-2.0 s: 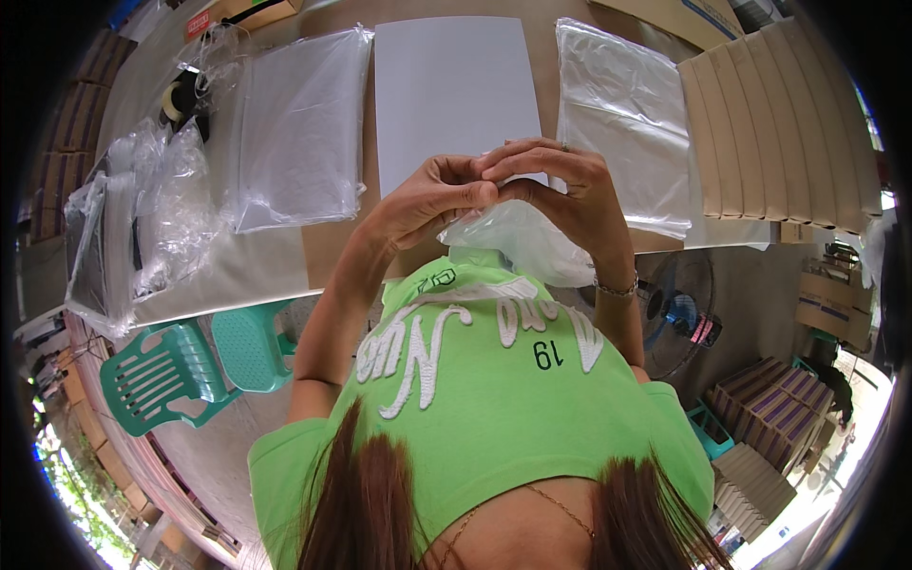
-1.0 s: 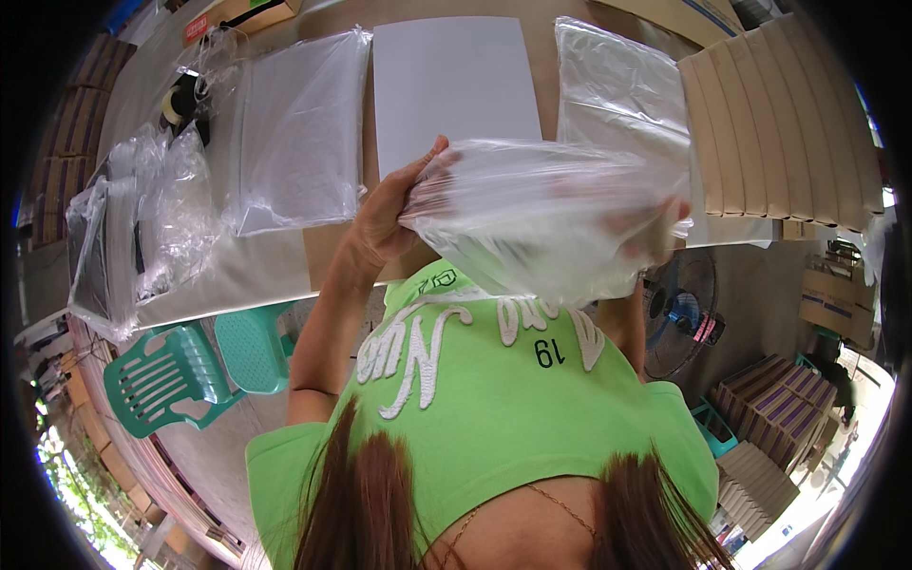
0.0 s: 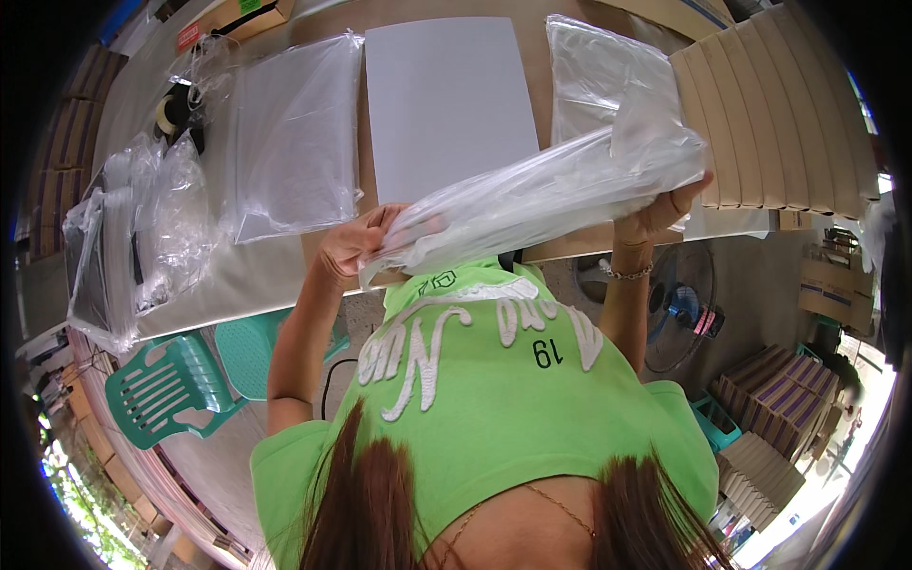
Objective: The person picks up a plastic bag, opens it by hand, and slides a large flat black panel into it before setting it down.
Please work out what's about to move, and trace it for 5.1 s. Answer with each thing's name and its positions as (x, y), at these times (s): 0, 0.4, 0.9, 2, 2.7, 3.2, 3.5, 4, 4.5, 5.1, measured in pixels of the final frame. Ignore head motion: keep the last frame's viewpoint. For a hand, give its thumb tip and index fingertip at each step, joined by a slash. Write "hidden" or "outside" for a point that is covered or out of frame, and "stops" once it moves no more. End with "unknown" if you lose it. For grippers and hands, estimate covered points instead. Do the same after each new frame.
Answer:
clear plastic bag: (542, 192) (489, 177) (460, 213) (478, 185) (425, 53) (433, 78) (514, 90) (480, 207) (474, 339) (471, 337)
flat black and white panel: (450, 111) (450, 111) (450, 111) (465, 117) (456, 178) (430, 77) (501, 121) (478, 215) (474, 344) (472, 341)
left hand: (369, 229)/(423, 208) (326, 218)/(372, 199) (370, 224)/(364, 210) (296, 202)/(308, 164) (100, 206)/(83, 104) (116, 242)/(110, 94) (143, 241)/(172, 153) (232, 236)/(256, 160) (362, 217)/(364, 197) (364, 192)/(361, 176)
right hand: (710, 182)/(677, 133) (641, 155)/(610, 135) (560, 215)/(566, 176) (656, 167)/(651, 132) (783, 136)/(794, 92) (766, 155)/(769, 106) (780, 175)/(763, 108) (700, 178)/(690, 134) (553, 202)/(546, 179) (540, 171)/(534, 155)

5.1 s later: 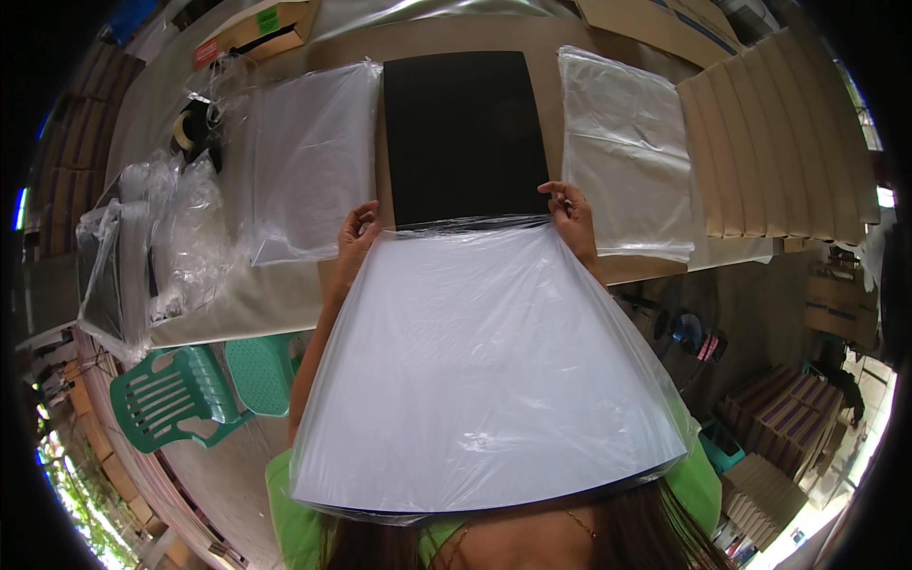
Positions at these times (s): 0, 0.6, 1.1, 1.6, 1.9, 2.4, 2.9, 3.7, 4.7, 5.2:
clear plastic bag: (482, 368) (484, 363) (368, 129) (309, 168) (316, 159) (311, 168) stops
flat black and white panel: (482, 370) (484, 367) (362, 129) (303, 171) (310, 162) (305, 169) stops
clear plastic bag: hidden hidden hidden hidden (629, 160) (629, 160) (630, 162) (573, 207) (550, 174) (541, 176)
left hand: (380, 223)/(378, 207) (399, 261)/(401, 236) (306, 220)/(294, 199) (250, 231)/(243, 217) (257, 222)/(243, 206) (333, 149)/(316, 121) (540, 176)/(547, 117) (428, 208)/(470, 193) (564, 243)/(551, 209) (502, 163)/(495, 146)
right hand: (550, 206)/(544, 191) (548, 248)/(544, 231) (484, 213)/(484, 204) (560, 212)/(555, 204) (592, 200)/(592, 192) (605, 176)/(611, 178) (626, 152)/(628, 150) (708, 146)/(695, 147) (665, 159)/(649, 133) (623, 172)/(614, 137)

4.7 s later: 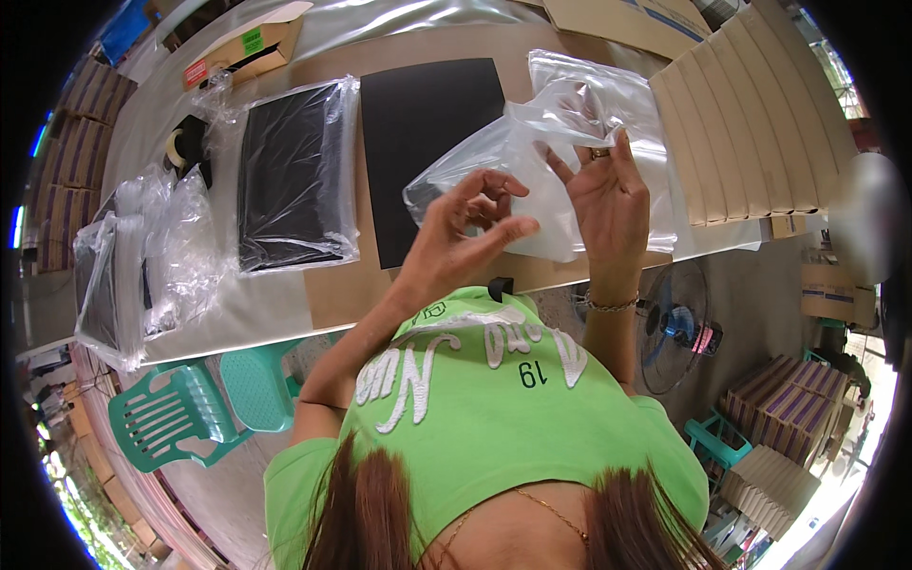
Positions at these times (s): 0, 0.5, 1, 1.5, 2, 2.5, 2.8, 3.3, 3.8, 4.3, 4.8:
clear plastic bag: (513, 164) (499, 162) (465, 172) (504, 163) (503, 167) (493, 170) (470, 157) (477, 196) (464, 204) (494, 211) (429, 187)
left hand: (528, 226)/(514, 195) (462, 154)/(454, 139) (379, 110)/(396, 114) (458, 209)/(450, 177) (463, 178)/(463, 170) (469, 188)/(472, 184) (480, 213)/(481, 200) (379, 163)/(375, 158) (386, 129)/(419, 136) (403, 221)/(445, 201) (300, 133)/(345, 111)
right hand: (624, 137)/(605, 114) (575, 147)/(566, 119) (503, 147)/(521, 146) (559, 110)/(571, 122) (560, 113)/(571, 124) (524, 138)/(544, 98) (494, 205)/(476, 190) (609, 120)/(584, 120) (583, 214)/(536, 224) (643, 177)/(601, 181) (537, 188)/(490, 200)

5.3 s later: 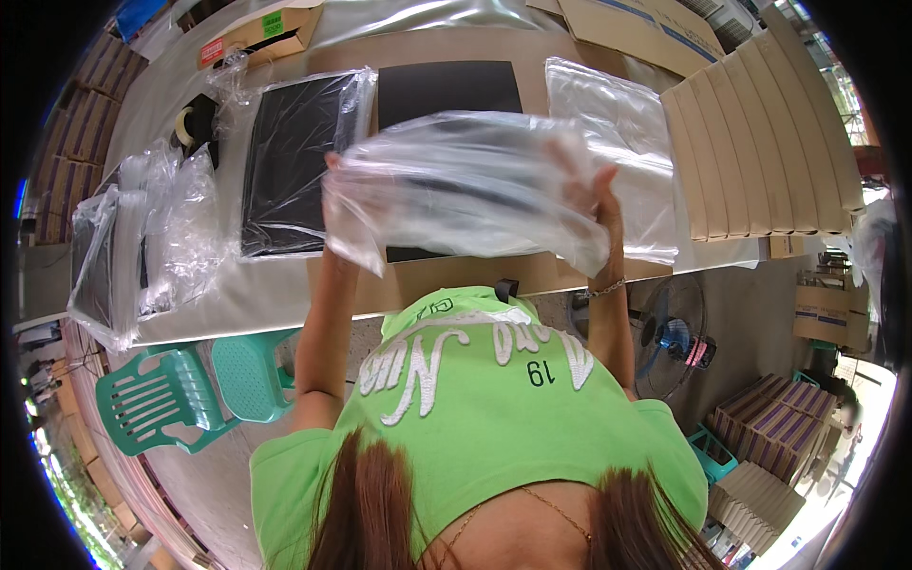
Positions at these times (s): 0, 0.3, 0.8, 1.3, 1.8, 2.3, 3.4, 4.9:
clear plastic bag: (467, 188) (450, 206) (518, 211) (465, 221) (472, 272) (472, 260) (492, 203) (472, 351)
flat black and white panel: (455, 154) (455, 154) (455, 154) (455, 154) (455, 154) (460, 160) (503, 195) (477, 354)
left hand: (340, 182)/(375, 165) (309, 147)/(327, 129) (356, 203)/(397, 188) (374, 228)/(364, 218) (381, 297)/(394, 241) (365, 280)/(377, 230) (179, 250)/(200, 132) (377, 197)/(377, 191)
right hand: (616, 185)/(561, 168) (541, 260)/(488, 229) (674, 224)/(647, 234) (562, 221)/(565, 215) (547, 265)/(547, 224) (576, 253)/(566, 219) (766, 240)/(763, 182) (551, 205)/(553, 194)

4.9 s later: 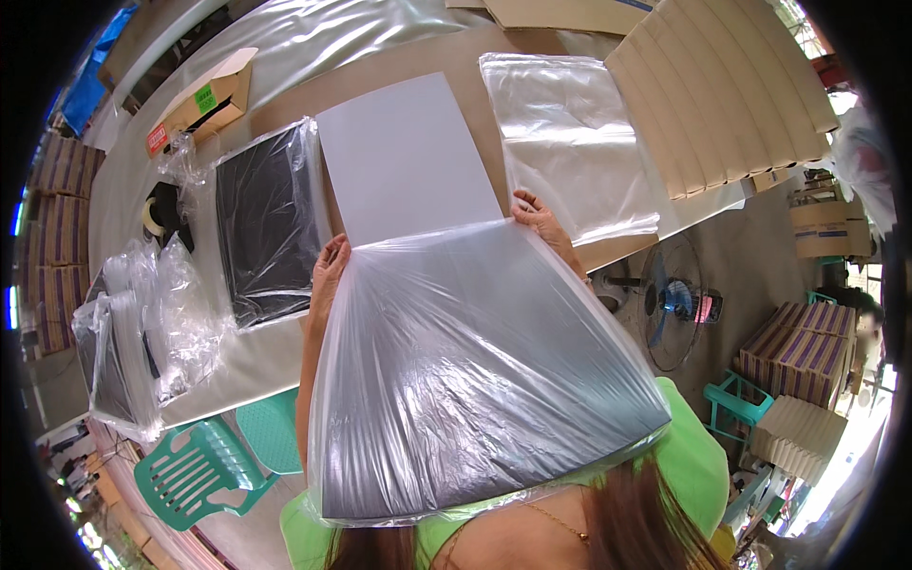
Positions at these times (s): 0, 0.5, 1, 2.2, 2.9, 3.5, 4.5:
clear plastic bag: (473, 370) (478, 368) (475, 362) (268, 232) stops
flat black and white panel: (476, 375) (478, 375) (475, 366) (265, 234) stops
clear plastic bag: hidden hidden hidden (564, 149) (564, 149) (569, 154) (518, 203)
left hand: (345, 246)/(344, 239) (343, 248)/(344, 241) (367, 270)/(366, 260) (230, 303)/(226, 298) (235, 255)/(227, 243) (349, 157)/(352, 140) (341, 225)/(414, 219)
right hand: (515, 207)/(515, 194) (506, 203)/(506, 188) (507, 236)/(502, 222) (479, 208)/(472, 202) (548, 178)/(551, 178) (571, 146)/(574, 146) (655, 144)/(642, 117)

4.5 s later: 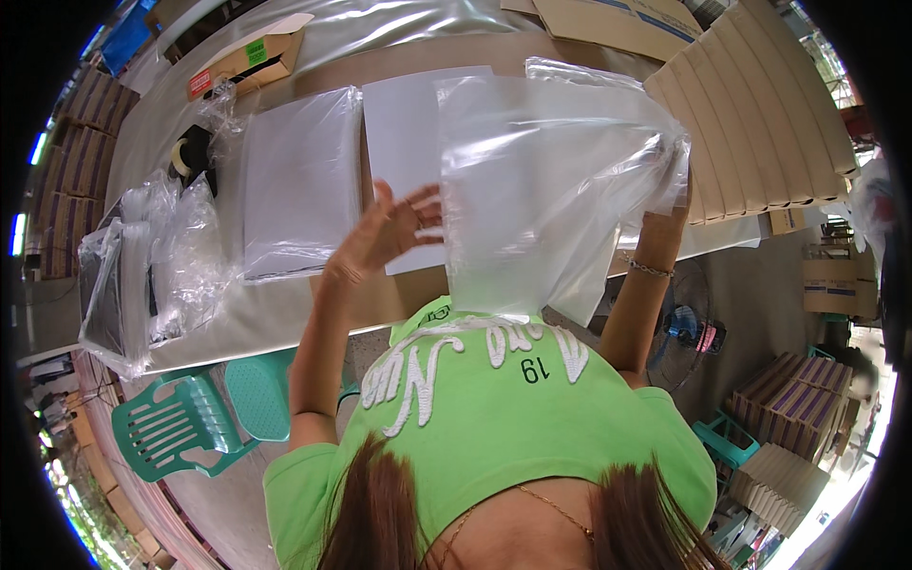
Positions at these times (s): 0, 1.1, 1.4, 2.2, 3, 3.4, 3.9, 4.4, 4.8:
clear plastic bag: (549, 192) (500, 135) (430, 197) (462, 174) (419, 186) (337, 195) (361, 184) (397, 204) (440, 195)
clear plastic bag: (556, 192) (506, 133) (436, 188) (468, 166) (519, 161) (662, 202) (660, 193) stops
left hand: (380, 178)/(449, 189) (452, 180)/(460, 174) (394, 156)/(414, 164) (416, 187)/(420, 191) (341, 168)/(355, 170) (248, 185)/(259, 175) (415, 163)/(410, 162) (441, 225)/(450, 204) (347, 188)/(350, 183)
right hand: (684, 160)/(674, 134) (538, 165)/(617, 92) (503, 159)/(535, 89) (512, 136)/(530, 101) (581, 171)/(583, 162) (746, 211)/(749, 208) (532, 155)/(537, 125) (472, 221)/(466, 209) (645, 158)/(643, 146)

